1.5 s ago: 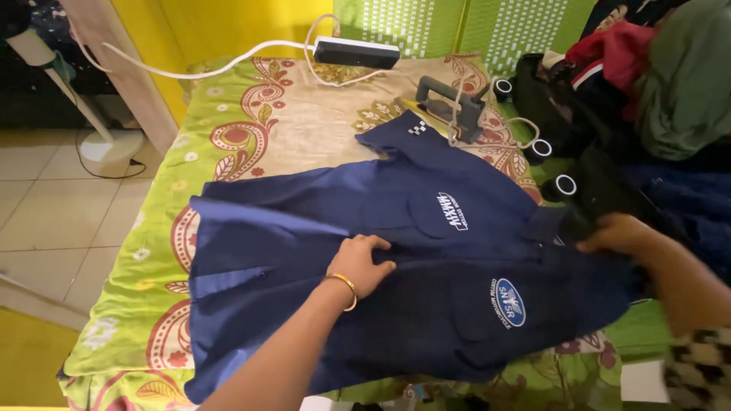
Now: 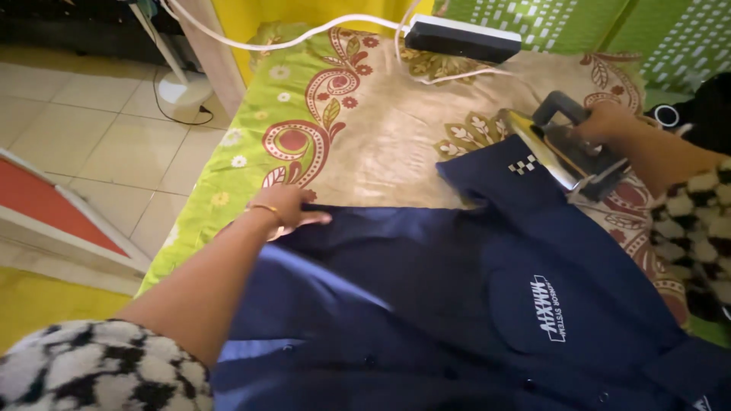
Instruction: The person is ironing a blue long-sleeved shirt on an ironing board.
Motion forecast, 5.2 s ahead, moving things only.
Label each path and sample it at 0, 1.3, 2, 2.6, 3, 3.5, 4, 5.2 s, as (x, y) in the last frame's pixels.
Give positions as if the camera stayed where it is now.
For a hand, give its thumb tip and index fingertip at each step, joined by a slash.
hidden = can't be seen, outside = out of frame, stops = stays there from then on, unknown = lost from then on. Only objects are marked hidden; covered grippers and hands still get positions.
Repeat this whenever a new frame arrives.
navy blue shirt: (445, 320) (414, 380) (393, 382) (431, 360) (452, 334) (450, 324) (467, 352) (382, 180)
grey corded clothes iron: (568, 148) (385, 307) (256, 336) (526, 241) (628, 151) (609, 131) (642, 170) (642, 170)
left hand: (330, 214)/(305, 211) (248, 235)/(231, 233) (229, 318)/(215, 326) (327, 224)/(316, 214) (445, 224)/(441, 212) (447, 232)/(445, 218) (454, 230)/(446, 208) (253, 185)/(242, 139)
right hand: (563, 135)/(584, 125) (422, 263)/(413, 239) (309, 279)/(317, 261) (546, 209)/(556, 210) (621, 144)/(619, 132) (580, 164)/(573, 146) (541, 195)/(530, 177) (589, 188)/(593, 184)

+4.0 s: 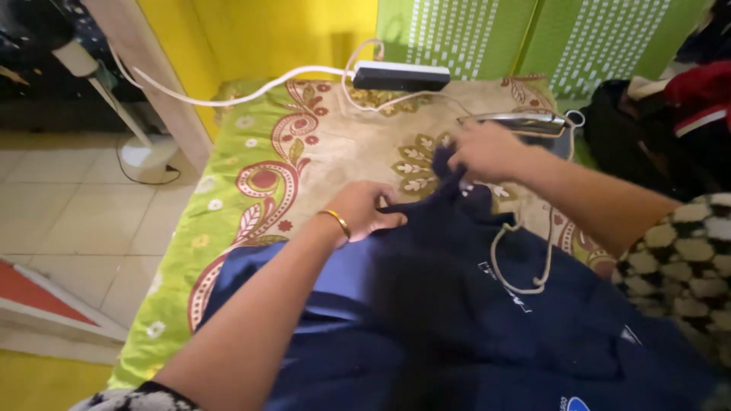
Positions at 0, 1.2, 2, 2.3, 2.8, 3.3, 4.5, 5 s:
navy blue shirt: (428, 325) (335, 189) (321, 224) (311, 220) (316, 185) (244, 27) (307, 241) (326, 247)
left hand: (401, 223)/(393, 207) (227, 208)/(215, 170) (252, 264)/(263, 266) (214, 245)/(233, 245) (151, 136)/(172, 127) outside (429, 370)/(431, 304) (434, 383)/(439, 352)
right hand: (470, 188)/(459, 175) (508, 178)/(511, 175) (448, 228)/(456, 225) (452, 206)/(430, 221) (460, 56)/(439, 65) outside (462, 299)/(454, 292) (530, 397)/(526, 380)

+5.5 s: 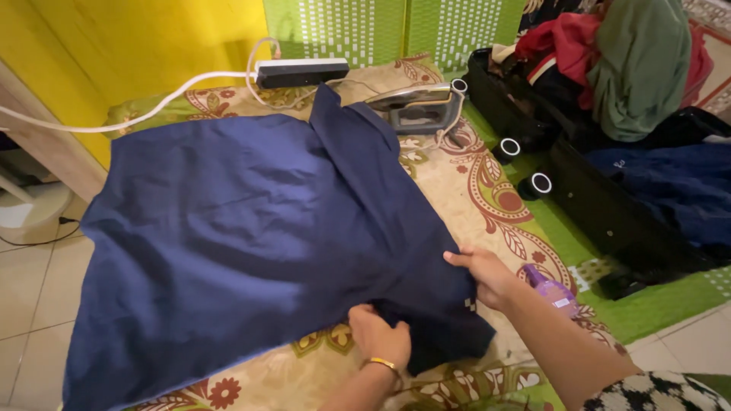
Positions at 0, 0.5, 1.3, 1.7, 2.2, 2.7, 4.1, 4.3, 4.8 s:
grey corded clothes iron: (417, 110) (417, 110) (417, 110) (417, 110) (417, 110) (421, 106) (428, 174) (402, 232) (422, 276)
left hand: (403, 320)/(378, 311) (418, 351)/(395, 345) (327, 274)/(328, 264) (394, 288)/(399, 270) (420, 275)/(417, 263) (394, 260)/(393, 257) (371, 291)/(360, 279) (371, 312)/(338, 309) (377, 326)/(368, 345)
right hand: (445, 259)/(438, 257) (473, 306)/(474, 299) (421, 195)/(425, 188) (445, 271)/(452, 265) (425, 135)/(422, 129) (418, 142)/(416, 122) (440, 154)/(435, 151) (410, 212)/(402, 201) (423, 260)/(419, 250)

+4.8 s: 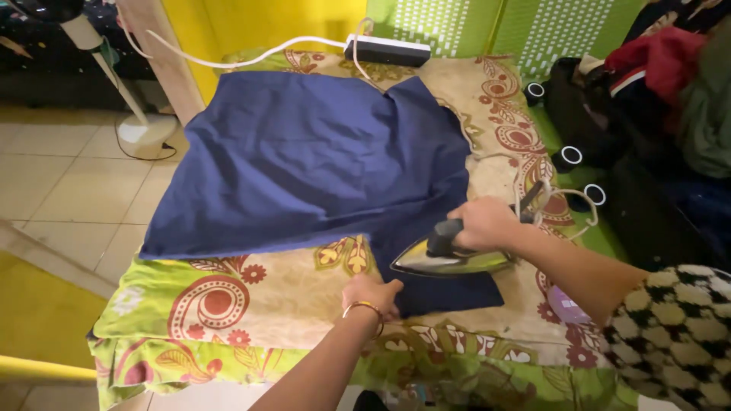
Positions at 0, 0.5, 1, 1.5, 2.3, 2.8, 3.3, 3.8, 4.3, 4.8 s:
navy blue shirt: (326, 171) (326, 171) (326, 171) (326, 171) (326, 171) (326, 171) (326, 171) (320, 172) (320, 177) (321, 185)
grey corded clothes iron: (453, 249) (443, 233) (433, 227) (439, 249) (448, 250) (519, 214) (552, 169) (529, 190) stops
left hand: (399, 285)/(386, 300) (376, 276)/(375, 286) (348, 241)/(345, 245) (327, 250)/(328, 248) (335, 255)/(338, 255) (354, 246)/(354, 242) (354, 244)/(354, 243) (322, 230)/(334, 229) (307, 239)/(304, 242) (300, 250)/(297, 256)
right hand: (458, 237)/(457, 228) (446, 216)/(450, 212) (438, 217)/(435, 210) (448, 240)/(444, 231) (452, 231)/(454, 227) (520, 194)/(530, 194) (519, 163)/(527, 159) (463, 235)/(480, 240) (488, 276)/(499, 278) (496, 285)/(511, 296)

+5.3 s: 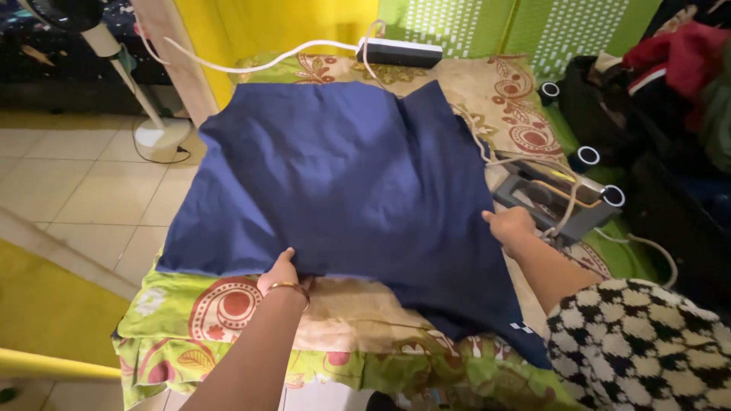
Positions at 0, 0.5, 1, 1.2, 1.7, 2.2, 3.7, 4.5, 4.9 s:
navy blue shirt: (337, 188) (342, 187) (338, 194) (341, 182) (345, 192) (353, 190) (349, 187) (343, 190) (347, 201)
left hand: (288, 247)/(284, 260) (290, 261)/(239, 261) (378, 199)/(368, 181) (385, 171)/(382, 159) (392, 126)/(392, 121) (402, 122)/(404, 128) (412, 137)/(411, 119) (409, 183)/(393, 154) (407, 185)/(393, 157)
right hand: (486, 215)/(496, 223) (506, 231)/(523, 226) (472, 178)/(474, 172) (462, 131)/(454, 129) (438, 115)/(447, 109) (431, 107)/(425, 107) (469, 128)/(462, 128) (461, 125)/(453, 134) (522, 123)/(530, 117)

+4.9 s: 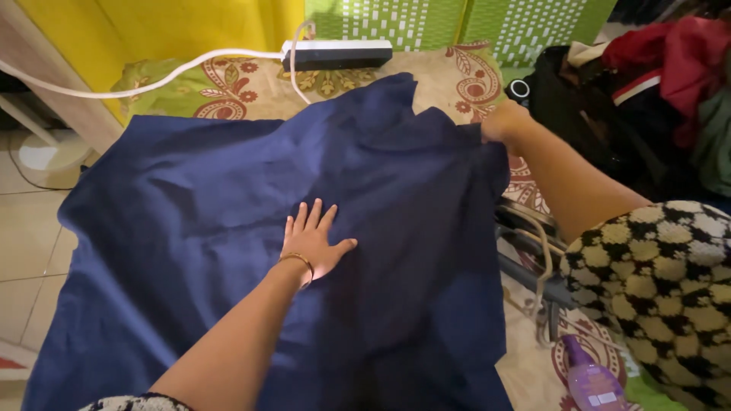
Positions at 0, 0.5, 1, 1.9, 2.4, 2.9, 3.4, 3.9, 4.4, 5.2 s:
grey corded clothes iron: (535, 253) (535, 253) (568, 248) (623, 264) (449, 305) (417, 289) (400, 269) (355, 293) (334, 320) (351, 354)
left hand: (354, 242)/(332, 204) (382, 261)/(375, 225) (481, 328)/(500, 305) (425, 318)/(432, 312) (329, 314)/(289, 277) (284, 321)/(247, 288) (274, 320)/(245, 287) (210, 364)/(181, 347) (237, 393)/(212, 381) outside
right hand: (480, 140)/(489, 130) (483, 246)/(475, 245) (533, 267)/(531, 253) (590, 225)/(603, 226) (451, 271)/(451, 255) (421, 245)/(424, 233) (411, 224)/(410, 212) (376, 239)/(377, 229) (363, 259)/(362, 243) (386, 283)/(382, 268)

